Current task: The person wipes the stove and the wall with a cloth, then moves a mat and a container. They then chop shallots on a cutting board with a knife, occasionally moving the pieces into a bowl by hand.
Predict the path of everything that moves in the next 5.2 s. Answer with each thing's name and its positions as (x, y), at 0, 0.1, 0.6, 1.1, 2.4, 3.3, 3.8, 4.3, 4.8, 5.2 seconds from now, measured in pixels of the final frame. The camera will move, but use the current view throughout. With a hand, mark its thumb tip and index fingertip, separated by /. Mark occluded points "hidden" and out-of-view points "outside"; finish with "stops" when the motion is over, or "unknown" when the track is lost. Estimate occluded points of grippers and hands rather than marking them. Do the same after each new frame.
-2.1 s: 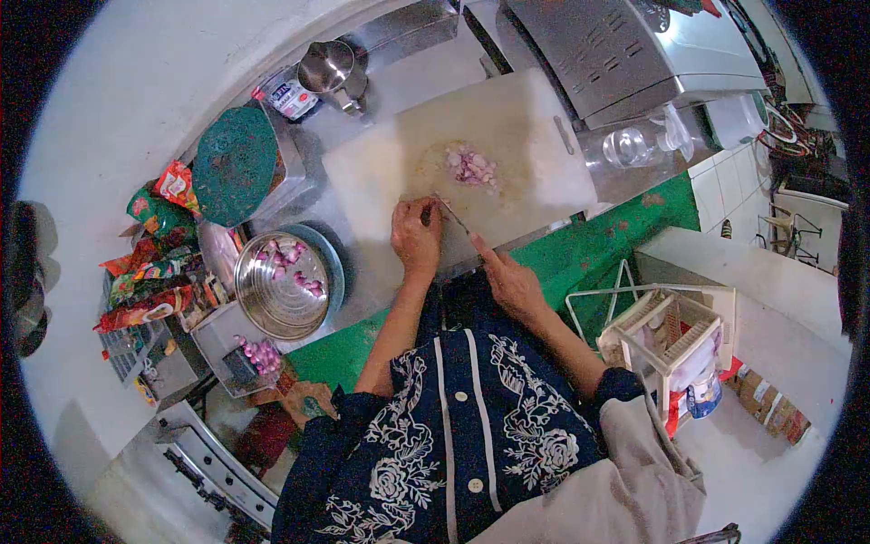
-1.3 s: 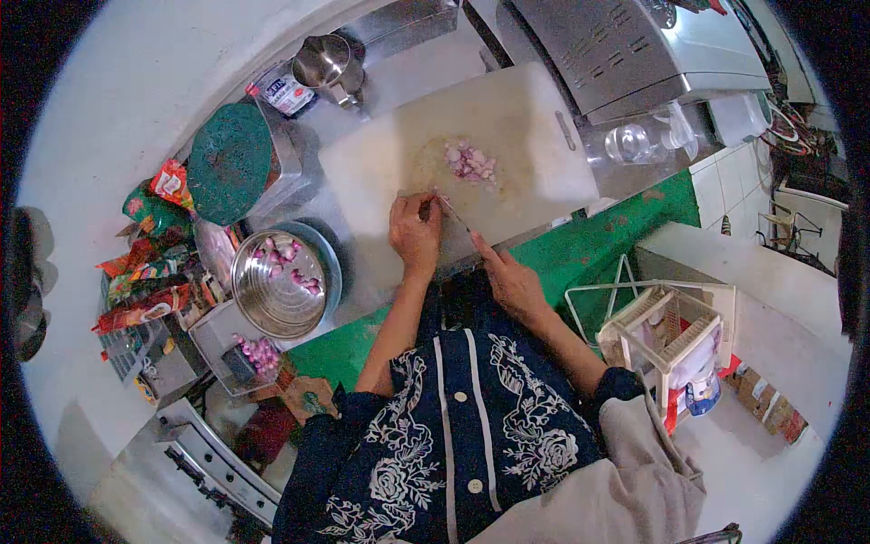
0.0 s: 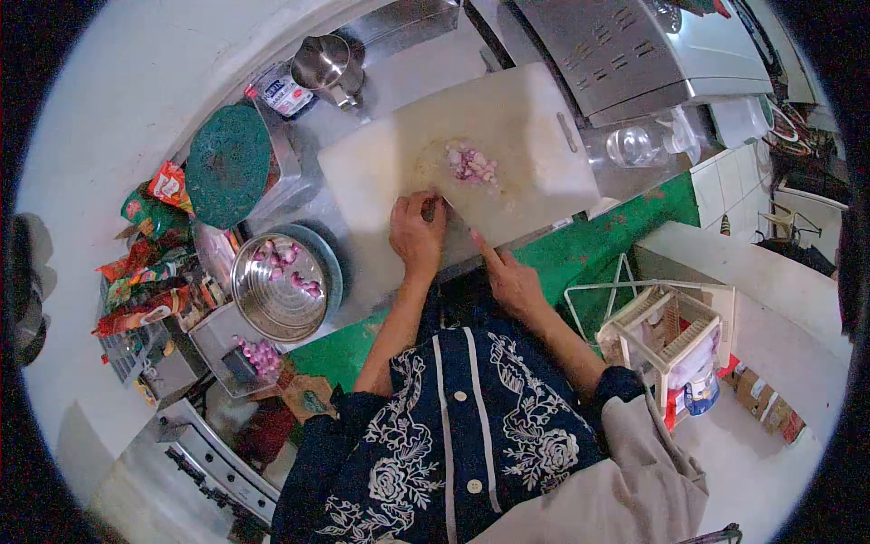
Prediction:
red-handled kitchen knife: (470, 228) (465, 222) (473, 235) (472, 228) (483, 211) (499, 225) (517, 224) (509, 218) (505, 218) (506, 226)
pile of sliced shallots: (472, 163) (472, 163) (472, 163) (472, 163) (472, 163) (472, 163) (465, 162) (458, 165) stops
left hand: (438, 204)/(429, 199) (438, 203)/(429, 198) (437, 203)/(430, 199) (436, 203)/(429, 199) (394, 212)/(392, 203) (471, 210)/(477, 181) (460, 198)/(451, 164) (497, 251)/(504, 214) (494, 247)/(502, 214) (475, 207)/(478, 176)
right hand: (495, 270)/(477, 232) (492, 265)/(475, 228) (495, 272)/(482, 237) (493, 261)/(480, 231) (497, 248)/(493, 204) (506, 252)/(528, 208) (528, 260)/(530, 237) (532, 233)/(508, 231) (527, 235)/(506, 228) (526, 241)/(506, 237)

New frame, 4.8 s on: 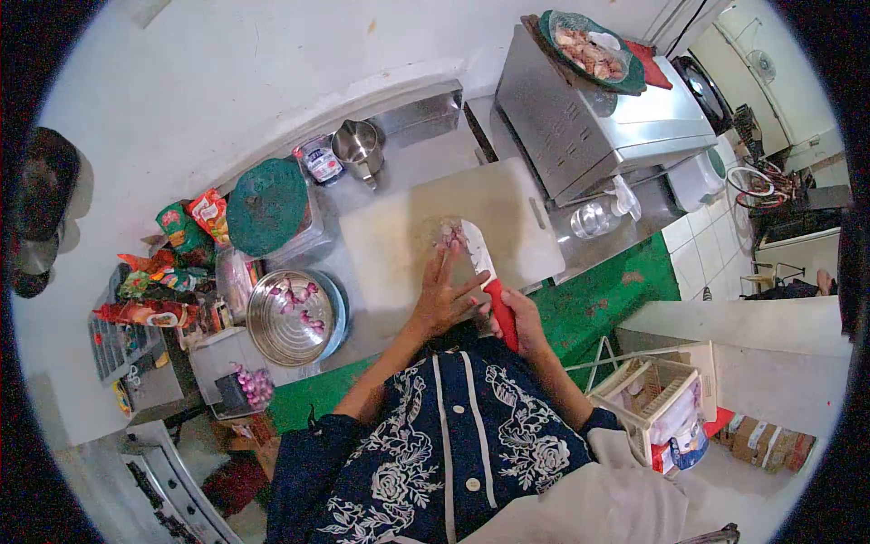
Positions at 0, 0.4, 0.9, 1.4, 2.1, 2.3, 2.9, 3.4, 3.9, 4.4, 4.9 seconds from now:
red-handled kitchen knife: (488, 277) (489, 284) (493, 281) (484, 286) (493, 282) (480, 283) (491, 272) (479, 260) (454, 279) (470, 271) (467, 291)
peeled purple shallot: hidden hidden hidden hidden hidden hidden hidden hidden hidden (375, 273) (425, 263)
left hand: (479, 300)/(486, 275) (465, 270)/(468, 246) (457, 282)/(469, 264) (453, 290)/(477, 275) (430, 242)/(444, 220) (414, 246)/(444, 228) (416, 255)/(446, 237) (309, 289)/(307, 277) (307, 297)/(298, 284) (381, 274)/(370, 267) (428, 269)/(423, 261)
right hand: (506, 290)/(489, 287) (505, 295)/(489, 294) (511, 293)/(493, 292) (501, 295)/(485, 295) (499, 305)/(494, 294) (484, 306)/(487, 289) (490, 294)/(492, 281) (486, 280)/(485, 267) (466, 299)/(466, 283) (474, 293)/(479, 272) (475, 313)/(478, 284)

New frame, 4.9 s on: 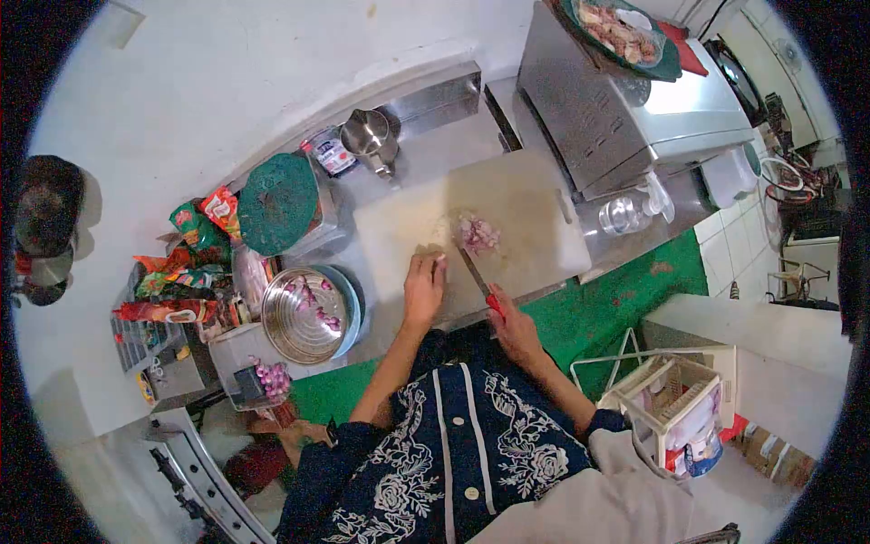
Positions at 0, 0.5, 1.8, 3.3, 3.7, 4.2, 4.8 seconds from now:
red-handled kitchen knife: (484, 290) (470, 286) (468, 292) (463, 287) (458, 279) (469, 294) (457, 275)
right hand: (491, 312)/(495, 283) (483, 317)/(477, 286) (484, 325)/(477, 295) (483, 325)/(471, 290) (479, 317)/(466, 283) (488, 331)/(477, 297) (478, 315)/(465, 279)

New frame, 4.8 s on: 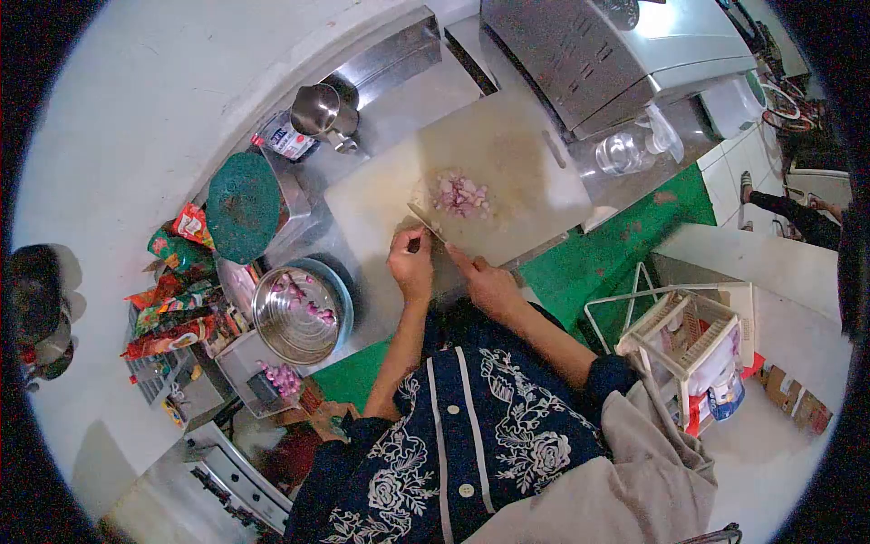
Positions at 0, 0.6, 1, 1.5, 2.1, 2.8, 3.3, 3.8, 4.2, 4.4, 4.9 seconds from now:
red-handled kitchen knife: (443, 241) (459, 258) (451, 251) (460, 257) (458, 258) (440, 239) (465, 257) (472, 253) (472, 255) (474, 258) (467, 260)
peeled purple shallot: (421, 233) (421, 232) (422, 233) (424, 234) (421, 233) (421, 233) (423, 229) (429, 228) stops
left hand: (425, 234)/(421, 233) (424, 230)/(422, 233) (425, 233)/(422, 235) (426, 231)/(424, 234) (424, 233)/(422, 235) (425, 232)/(421, 234) (428, 228)/(423, 229) (430, 234)/(427, 227) (439, 243)/(440, 235) (437, 235)/(429, 231) (436, 235)/(431, 230)
right hand: (473, 280)/(452, 245) (484, 292)/(471, 260) (480, 289)/(462, 257) (487, 289)/(471, 257) (485, 292)/(467, 260) (474, 278)/(450, 244) (488, 286)/(475, 256) (488, 285)/(481, 253) (489, 289)/(480, 257) (488, 292)/(479, 260) (486, 297)/(476, 266)

